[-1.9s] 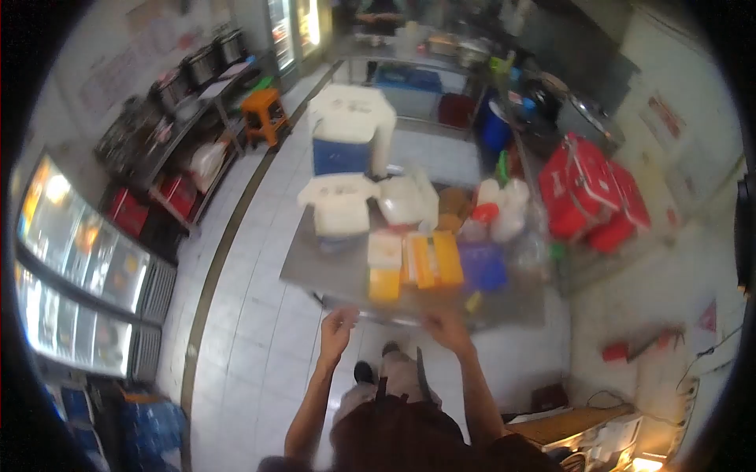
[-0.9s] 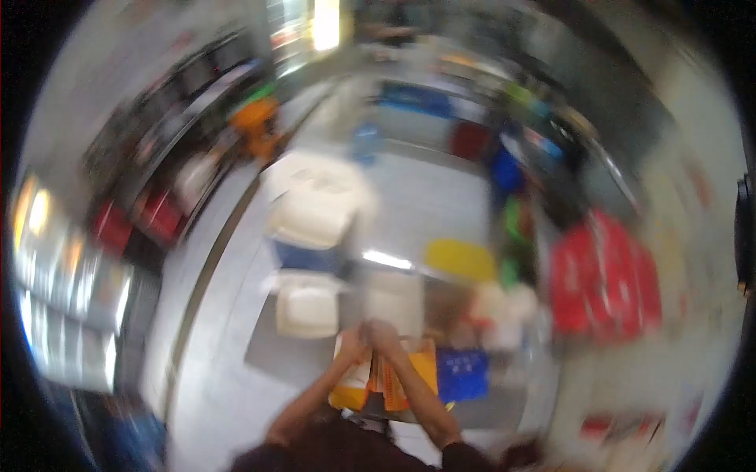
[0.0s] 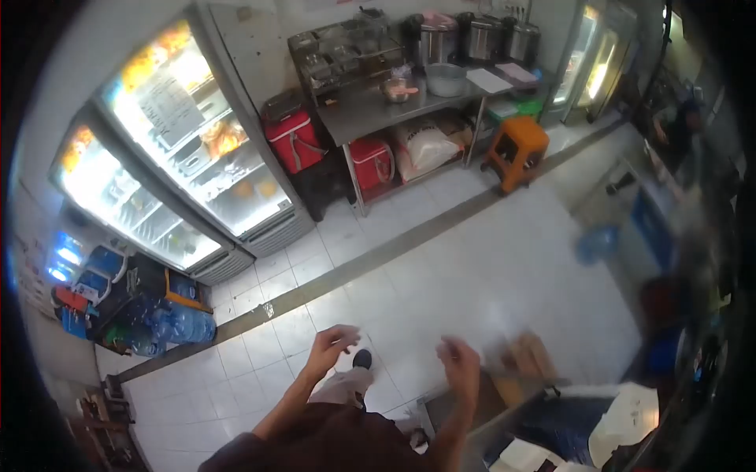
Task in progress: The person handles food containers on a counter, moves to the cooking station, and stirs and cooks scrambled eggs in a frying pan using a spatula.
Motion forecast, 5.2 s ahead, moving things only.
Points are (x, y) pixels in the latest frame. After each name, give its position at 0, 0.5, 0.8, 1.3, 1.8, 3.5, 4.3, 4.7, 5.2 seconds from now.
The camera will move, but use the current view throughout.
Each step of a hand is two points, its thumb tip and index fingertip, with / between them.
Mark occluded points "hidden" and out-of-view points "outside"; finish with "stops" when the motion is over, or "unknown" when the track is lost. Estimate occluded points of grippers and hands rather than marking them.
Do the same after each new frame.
small yellow cloth: (330, 103) (330, 103) (330, 103) (324, 93) (323, 33) hidden hidden hidden hidden
left hand: (350, 336)/(356, 329) (359, 183)/(362, 182) (325, 154)/(328, 158) (322, 108)/(321, 110) (315, 35)/(314, 36) (495, 169)/(496, 170) (665, 301)/(665, 304) (709, 318)/(708, 321) (711, 350)/(709, 351)
right hand: (443, 348)/(445, 342) (409, 173)/(413, 172) (338, 104)/(347, 109) (323, 93)/(330, 93) (318, 45)/(322, 49) (525, 256)/(524, 259) (624, 343)/(620, 340) (710, 348)/(709, 353) unknown

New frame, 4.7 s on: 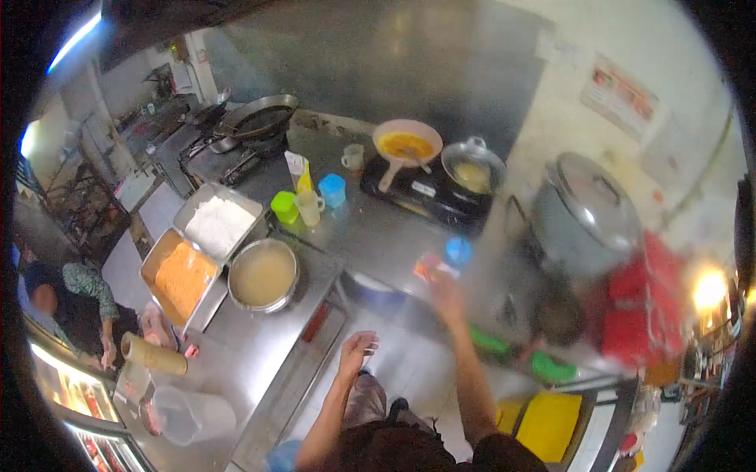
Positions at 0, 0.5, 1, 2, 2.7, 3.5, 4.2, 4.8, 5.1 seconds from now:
spatula: (413, 156) (398, 132) (397, 125) (405, 126) (402, 123) (403, 125) (399, 128) (409, 118) (397, 130)
left hand: (370, 340)/(375, 334) (383, 193)/(383, 192) (390, 173)/(393, 180) (395, 189)/(397, 192) (397, 181)/(395, 183) (400, 198)/(397, 195) (397, 188)/(396, 190) (396, 188)/(397, 188) (398, 196)/(395, 193)
right hand: (435, 290)/(441, 283) (412, 159)/(415, 147) (408, 154)/(410, 149) (424, 148)/(425, 148) (417, 145)/(418, 144) (414, 141)/(414, 137) (412, 150)/(415, 148) (422, 137)/(424, 138) (411, 149)/(412, 147)

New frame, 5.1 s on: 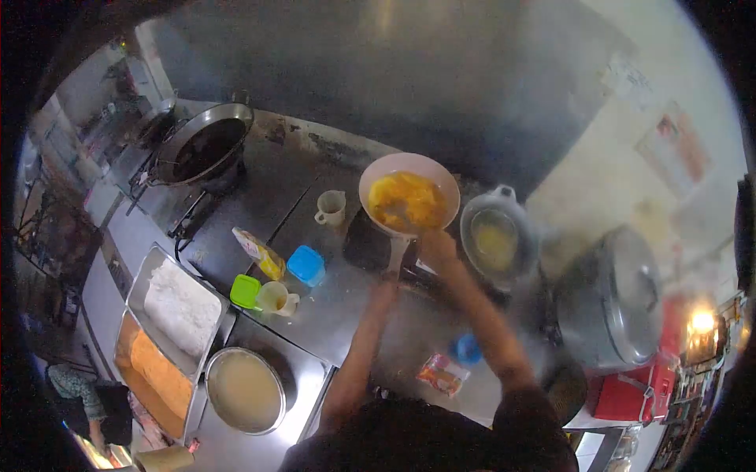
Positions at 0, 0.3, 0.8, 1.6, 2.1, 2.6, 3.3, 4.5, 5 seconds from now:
spatula: (406, 221) (417, 196) (438, 219) (420, 208) (414, 209) (417, 199) (420, 229) (421, 232) (415, 191)
right hand: (422, 231)/(423, 226) (433, 206)/(434, 201) (465, 224)/(466, 217) (424, 224)/(424, 206) (430, 217)/(432, 214) (425, 208)/(429, 203) (440, 241)/(444, 239) (437, 233)/(445, 227) (423, 199)/(427, 187)

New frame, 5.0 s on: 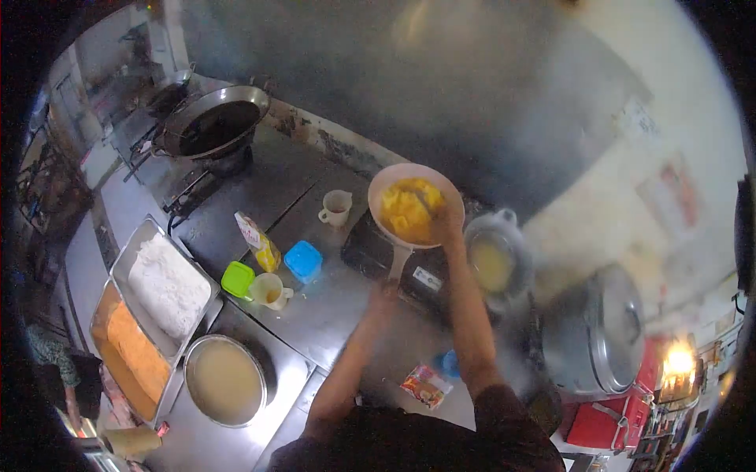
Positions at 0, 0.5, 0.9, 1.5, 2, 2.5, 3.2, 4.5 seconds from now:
spatula: (425, 203) (435, 244) (445, 200) (429, 239) (445, 241) (437, 196) (415, 235) (432, 204)
right hand: (432, 212)/(437, 201) (460, 249)/(465, 245) (453, 219)/(458, 218) (442, 249)/(446, 248) (466, 244)/(475, 238) (448, 214)/(451, 207) (434, 251)/(433, 239) (442, 220)/(446, 214)

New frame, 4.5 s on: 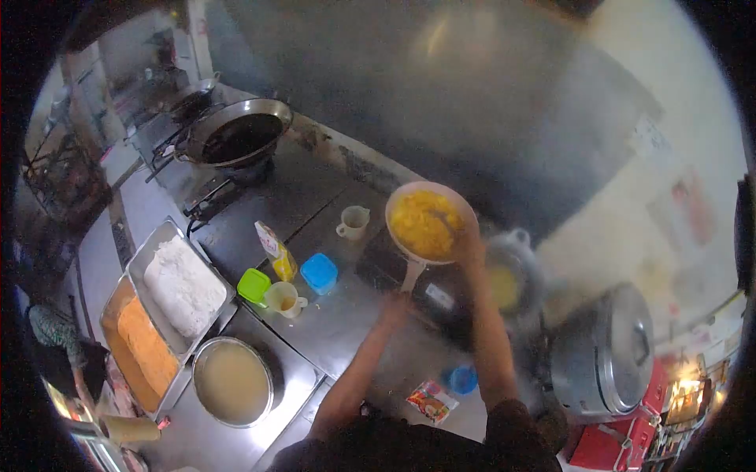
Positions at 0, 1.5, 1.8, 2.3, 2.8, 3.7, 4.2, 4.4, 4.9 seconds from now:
spatula: (446, 223) (444, 232) (455, 246) (434, 229) (451, 242) (454, 232) (450, 219) (447, 216) (434, 241)
right hand: (455, 238)/(460, 232) (455, 248)/(454, 246) (476, 257)/(479, 255) (437, 243)/(443, 229) (468, 256)/(468, 252) (472, 249)/(474, 248) (465, 239)/(472, 234) (454, 234)/(461, 225) (450, 264)/(452, 259)

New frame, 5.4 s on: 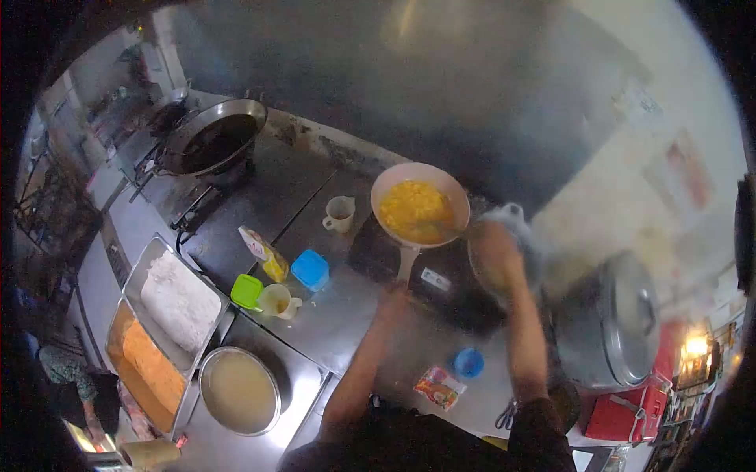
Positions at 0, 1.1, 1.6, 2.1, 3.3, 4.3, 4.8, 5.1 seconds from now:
spatula: (439, 228) (425, 214) (434, 235) (440, 225) (430, 209) (419, 227) (426, 226) (427, 225)
right hand: (469, 237)/(471, 234) (444, 236)/(443, 228) (446, 246)/(448, 239) (454, 244)/(454, 240) (452, 221)/(453, 221) (433, 243)/(438, 234) (441, 239)/(440, 222) (447, 233)/(446, 223)

